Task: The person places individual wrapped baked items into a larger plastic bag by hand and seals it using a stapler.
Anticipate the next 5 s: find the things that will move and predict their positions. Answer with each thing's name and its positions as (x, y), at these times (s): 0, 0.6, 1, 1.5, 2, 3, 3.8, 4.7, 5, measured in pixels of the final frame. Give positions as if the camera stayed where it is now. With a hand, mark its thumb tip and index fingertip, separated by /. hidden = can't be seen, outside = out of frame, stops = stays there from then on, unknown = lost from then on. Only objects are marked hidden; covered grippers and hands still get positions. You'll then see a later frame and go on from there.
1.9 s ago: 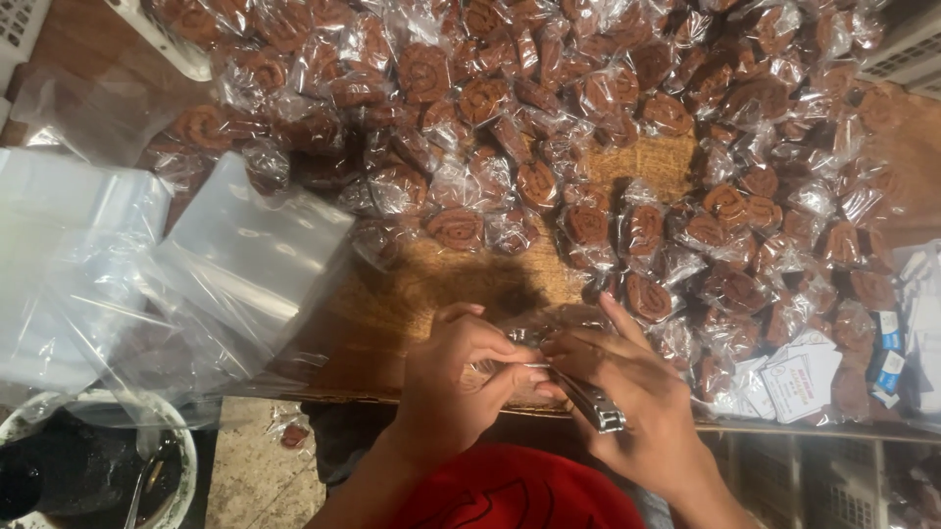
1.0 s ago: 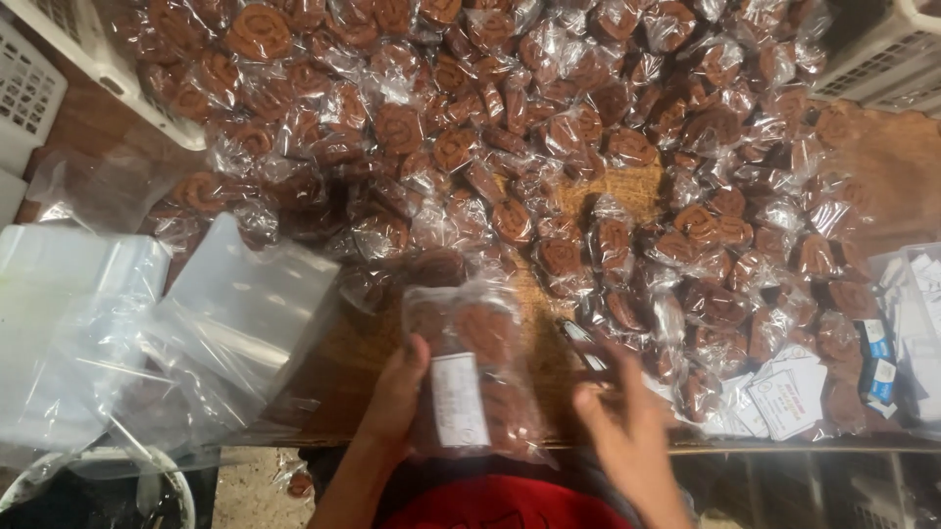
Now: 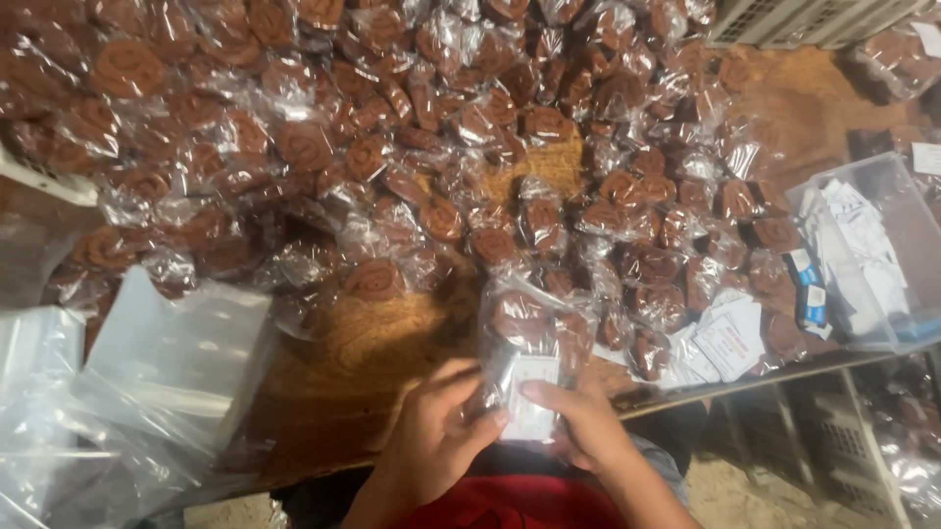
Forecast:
clear plastic bag: (176, 360) (176, 360) (170, 347) (39, 464) (421, 408) (394, 383) (401, 381) (409, 401) (340, 393)
bunch of wrapped chocolate rolls: (154, 250) (154, 250) (154, 250) (154, 250) (153, 213) (403, 157) hidden hidden hidden
left hand: (503, 410)/(511, 369) (253, 350)/(221, 321) (231, 349)/(230, 349) outside (390, 378)/(385, 377) (376, 319)/(376, 314) (379, 308)/(377, 311) (341, 291)/(346, 292) (224, 340)/(243, 341)
right hand: (527, 382)/(522, 351) (704, 281)/(693, 287) (644, 309)/(653, 308) (483, 215)/(491, 196) (119, 208)/(85, 206) (355, 169)/(363, 168) (294, 230)/(277, 200) (450, 251)/(460, 219) (485, 356)/(469, 343)

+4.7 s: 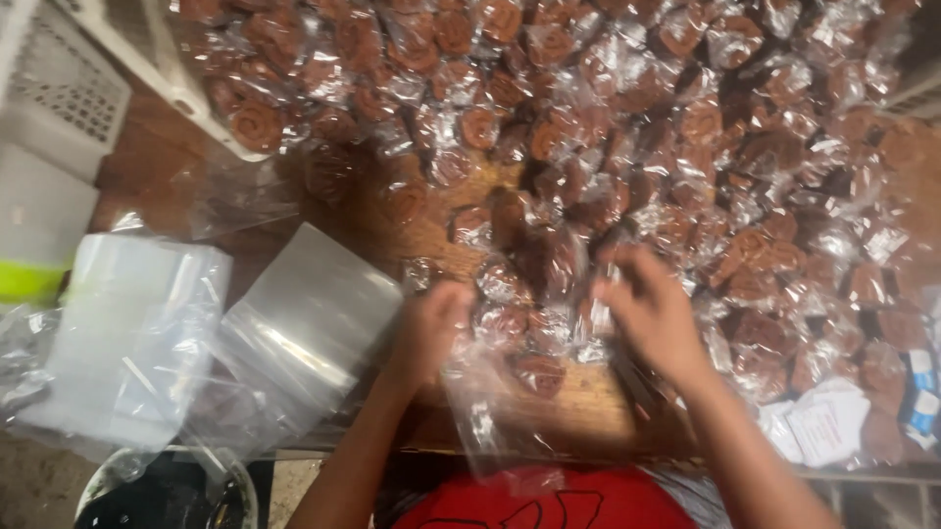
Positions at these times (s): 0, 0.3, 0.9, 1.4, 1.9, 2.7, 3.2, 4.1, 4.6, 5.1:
clear plastic bag: (497, 411) (472, 392) (475, 438) (461, 434) (463, 436) (451, 440) (507, 406) (514, 444) (519, 448) (544, 445)
wrapped chocolate roll: hidden (559, 378) (767, 298) hidden hidden hidden hidden hidden hidden hidden
wrapped chocolate roll: (540, 373) (540, 373) (540, 373) (527, 364) (561, 349) (566, 335) stops
wrapped chocolate roll: (503, 323) (503, 323) (503, 323) (503, 323) (503, 323) (470, 370) (529, 372) (554, 382) (516, 450) (506, 360)
left hand: (454, 294)/(455, 294) (361, 324)/(374, 327) (399, 368)/(406, 368) (387, 368)/(395, 367) (391, 365)/(399, 364) (400, 365)/(405, 357) (422, 344)/(412, 327) (444, 378)/(441, 378) (480, 388)/(464, 410) (523, 390)/(508, 374)
right hand: (581, 290)/(593, 260) (578, 389)/(566, 373) (763, 291)/(778, 270) (519, 379)/(512, 377) (561, 366)/(564, 336) (477, 397)/(452, 392) (524, 386)/(507, 367) (561, 406)/(552, 372) (530, 458)/(508, 420) (525, 383)/(525, 354)

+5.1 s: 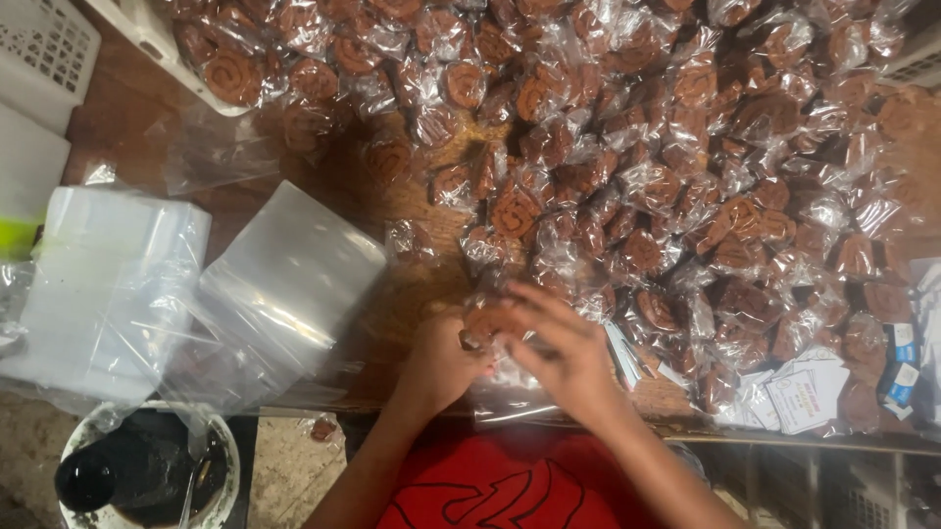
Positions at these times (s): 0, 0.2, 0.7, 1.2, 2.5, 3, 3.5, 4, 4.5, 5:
clear plastic bag: (507, 385) (509, 388) (482, 376) (533, 370) (533, 370) (533, 370) (515, 373) (520, 384) (516, 371) (499, 377)
wrapped chocolate roll: (548, 293) (548, 293) (548, 293) (564, 297) (568, 302) (575, 288) (533, 284) (546, 404) (533, 401) (520, 398)
wrapped chocolate roll: (490, 320) (477, 334) (486, 376) (489, 368) hidden hidden (493, 369) (495, 375) (519, 363) (476, 374)
left hand: (505, 350)/(491, 335) (488, 362)/(472, 313) (450, 325)/(451, 313) (534, 224)/(512, 187) (539, 253)/(574, 281) (554, 259)/(574, 245) (452, 348)/(455, 337) (466, 343)/(474, 303) stops
right hand: (505, 341)/(506, 312) (504, 362)/(482, 347) (485, 355)/(488, 344) (546, 341)/(555, 322) (556, 333)/(550, 286) (549, 333)/(553, 299) (544, 287)/(540, 241) (535, 426)/(485, 352) (555, 347)/(527, 317) (478, 358)/(461, 361)

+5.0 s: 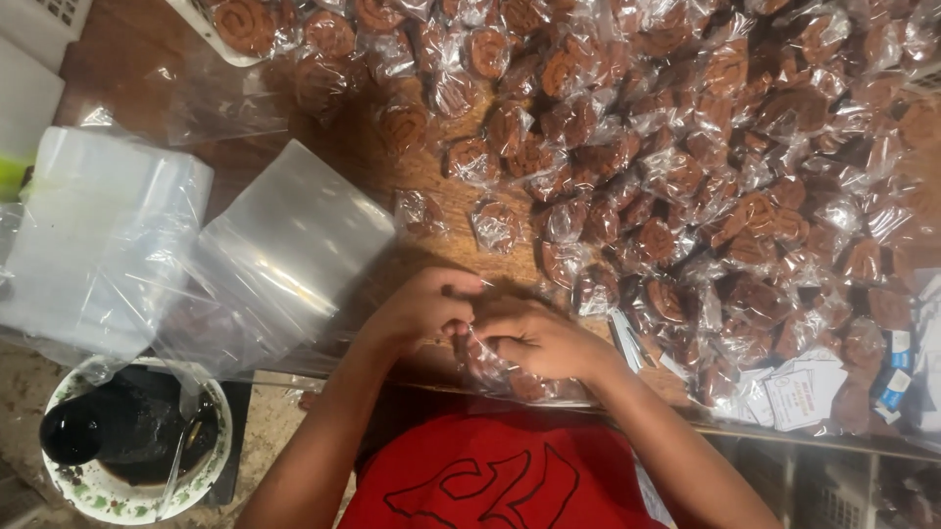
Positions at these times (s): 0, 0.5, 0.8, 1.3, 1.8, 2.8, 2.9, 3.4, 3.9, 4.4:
clear plastic bag: (512, 360) (516, 359) (530, 309) (537, 326) (528, 319) (523, 305) (521, 304) (517, 306) (514, 323) (479, 309)
wrapped chocolate roll: (482, 357) (499, 355) (529, 310) (540, 325) (524, 326) (522, 310) (519, 306) hidden hidden hidden
left hand: (471, 321)/(484, 289) (542, 278)/(555, 263) (532, 329)/(504, 259) (494, 322)/(480, 290) (519, 373)/(485, 324) (522, 331)/(495, 274) (520, 336)/(492, 274) (545, 335)/(527, 276) (555, 351)/(532, 283) (501, 343)/(511, 284)
right hand: (487, 341)/(469, 343) (494, 334)/(494, 338) (562, 298)/(547, 308) (568, 296)/(558, 284) (576, 311)/(563, 336) (539, 337)/(551, 304) (535, 338)/(542, 312) (556, 324)/(557, 288) (568, 329)/(562, 351) (690, 217)/(679, 196)

